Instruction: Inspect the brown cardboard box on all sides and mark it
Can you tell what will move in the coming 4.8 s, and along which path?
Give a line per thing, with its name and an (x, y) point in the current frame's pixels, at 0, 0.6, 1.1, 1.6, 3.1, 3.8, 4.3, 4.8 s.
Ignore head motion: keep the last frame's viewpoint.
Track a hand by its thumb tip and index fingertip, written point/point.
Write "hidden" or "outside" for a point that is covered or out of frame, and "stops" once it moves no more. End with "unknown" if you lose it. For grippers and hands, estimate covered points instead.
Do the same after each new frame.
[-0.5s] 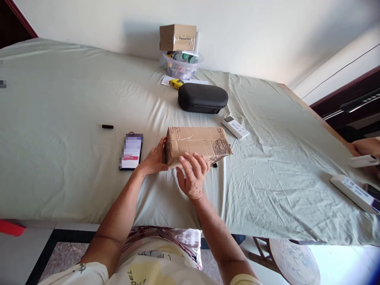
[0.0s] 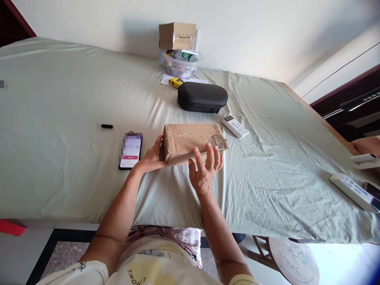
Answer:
brown cardboard box with scribbles: (194, 142) (189, 138) (185, 136) (183, 135) (195, 129) (190, 127) (189, 128) (179, 124)
left hand: (168, 164)/(165, 133) (168, 157)/(163, 129) (169, 146)/(157, 126) (168, 145)/(157, 125) (173, 148)/(161, 135) (169, 152)/(164, 148) (169, 150)/(164, 139) (173, 150)/(167, 147)
right hand: (192, 159)/(193, 147) (206, 156)/(219, 143) (200, 156)/(209, 143) (193, 159)/(198, 149) (207, 152)/(211, 149) (193, 159)/(194, 153) (193, 160)/(193, 158) (203, 155)/(206, 151)

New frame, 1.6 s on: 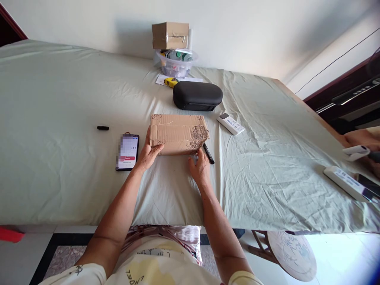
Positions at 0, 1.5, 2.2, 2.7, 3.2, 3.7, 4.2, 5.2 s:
brown cardboard box with scribbles: (179, 134) (190, 128) (186, 126) (185, 127) (174, 124) (183, 128) (177, 141) (174, 130)
left hand: (164, 144)/(153, 125) (169, 147)/(157, 135) (166, 152)/(161, 147) (166, 149)/(160, 139) (170, 150)/(164, 147) (174, 153)/(171, 161) (154, 147)/(147, 135) (177, 154)/(176, 140)
right hand: (190, 158)/(195, 148) (203, 150)/(207, 147) (190, 157)/(191, 152) (190, 158)/(190, 156) (199, 153)/(202, 149) (213, 151)/(215, 149) (208, 154)/(207, 152) (186, 162)/(183, 154)

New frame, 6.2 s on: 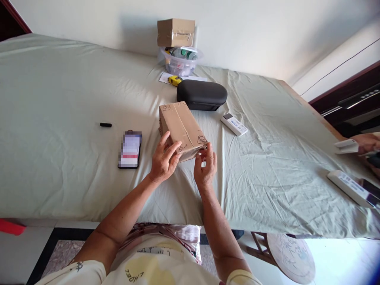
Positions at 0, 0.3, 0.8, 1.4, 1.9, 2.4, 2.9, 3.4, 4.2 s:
brown cardboard box with scribbles: (182, 129) (180, 127) (176, 127) (185, 130) (185, 132) (184, 134) (189, 134) (186, 136) (190, 133)
left hand: (178, 153)/(179, 142) (173, 151)/(175, 140) (163, 147)/(164, 135) (168, 144)/(164, 142) (168, 144)/(164, 140) (168, 144)/(162, 135) (186, 156)/(171, 144) (177, 150)/(170, 140) (175, 153)/(177, 146)
right hand: (200, 155)/(209, 141) (196, 155)/(200, 142) (194, 153)/(194, 147) (204, 152)/(203, 147) (199, 153)/(197, 149) (196, 155)/(194, 150) (187, 157)/(197, 158) (198, 157)/(195, 154) (188, 158)/(185, 146)

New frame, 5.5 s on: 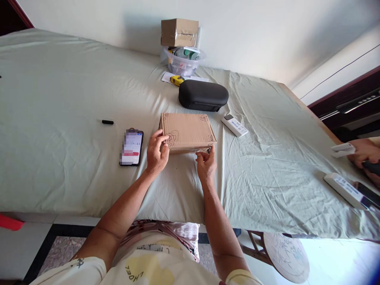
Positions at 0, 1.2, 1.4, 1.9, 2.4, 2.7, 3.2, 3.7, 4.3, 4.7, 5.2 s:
brown cardboard box with scribbles: (188, 132) (189, 131) (191, 131) (191, 133) (191, 133) (192, 133) (190, 134) (189, 132) (188, 132) (189, 129) (181, 125)
left hand: (164, 144)/(167, 138) (168, 144)/(162, 137) (168, 141)/(163, 135) (183, 151)/(162, 136) (179, 148)/(162, 135) (173, 146)/(163, 134) (159, 141)/(160, 134) (157, 143)/(158, 141) (159, 148)/(159, 145) (160, 142)/(158, 138) (149, 138)/(151, 129)
right hand: (199, 155)/(210, 143) (201, 153)/(204, 156) (207, 150)/(210, 155) (191, 152)/(207, 154) (200, 150)/(209, 152) (209, 151)/(213, 152) (213, 152)/(214, 155) (206, 153)/(206, 152) (201, 158)/(201, 157) (198, 157)/(200, 156) (187, 155)/(186, 163)

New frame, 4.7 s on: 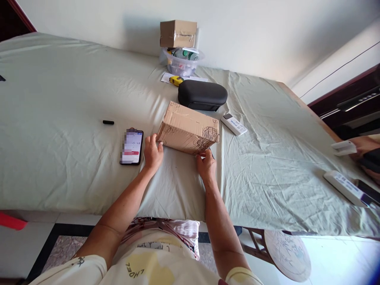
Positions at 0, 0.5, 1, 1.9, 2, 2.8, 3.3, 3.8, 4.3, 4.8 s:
brown cardboard box with scribbles: (188, 128) (181, 125) (184, 126) (198, 130) (199, 130) (202, 128) (200, 128) (198, 130) stops
left hand: (160, 142)/(158, 137) (149, 137)/(151, 128) (155, 140)/(159, 134) (179, 148)/(185, 136) (180, 148)/(187, 136) (181, 148)/(194, 139) (187, 147)/(201, 137) (183, 150)/(188, 136) (182, 149)/(189, 136) (179, 143)/(182, 129)
right hand: (198, 156)/(199, 155) (186, 154)/(186, 162) (212, 151)/(207, 155) (206, 151)/(203, 158) (208, 150)/(205, 154) (200, 152)/(218, 138) (198, 152)/(212, 136) (213, 156)/(223, 142) (203, 153)/(201, 150) (205, 151)/(207, 147)

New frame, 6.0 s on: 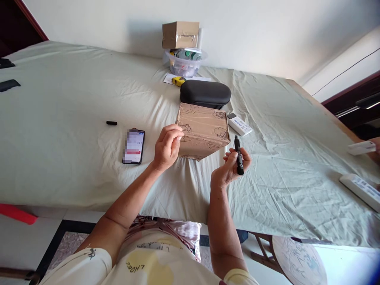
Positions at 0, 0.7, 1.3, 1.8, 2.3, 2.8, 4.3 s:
black marker pen: (239, 155) (164, 170) (173, 169) (223, 154) (212, 157) stops
smartphone with lit screen: (134, 146) (134, 146) (134, 146) (134, 146) (134, 146) (136, 143) (177, 153)
left hand: (179, 135)/(184, 135) (178, 140)/(180, 128) (177, 142)/(180, 129) (172, 146)/(175, 133) (149, 135)/(149, 126) (144, 145)/(126, 132) (188, 165)/(165, 144)
right hand: (237, 153)/(241, 148) (187, 168)/(187, 161) (195, 166)/(197, 159) (218, 151)/(223, 144) (203, 155)/(208, 147) (196, 162)/(208, 142) (172, 189)/(169, 180)

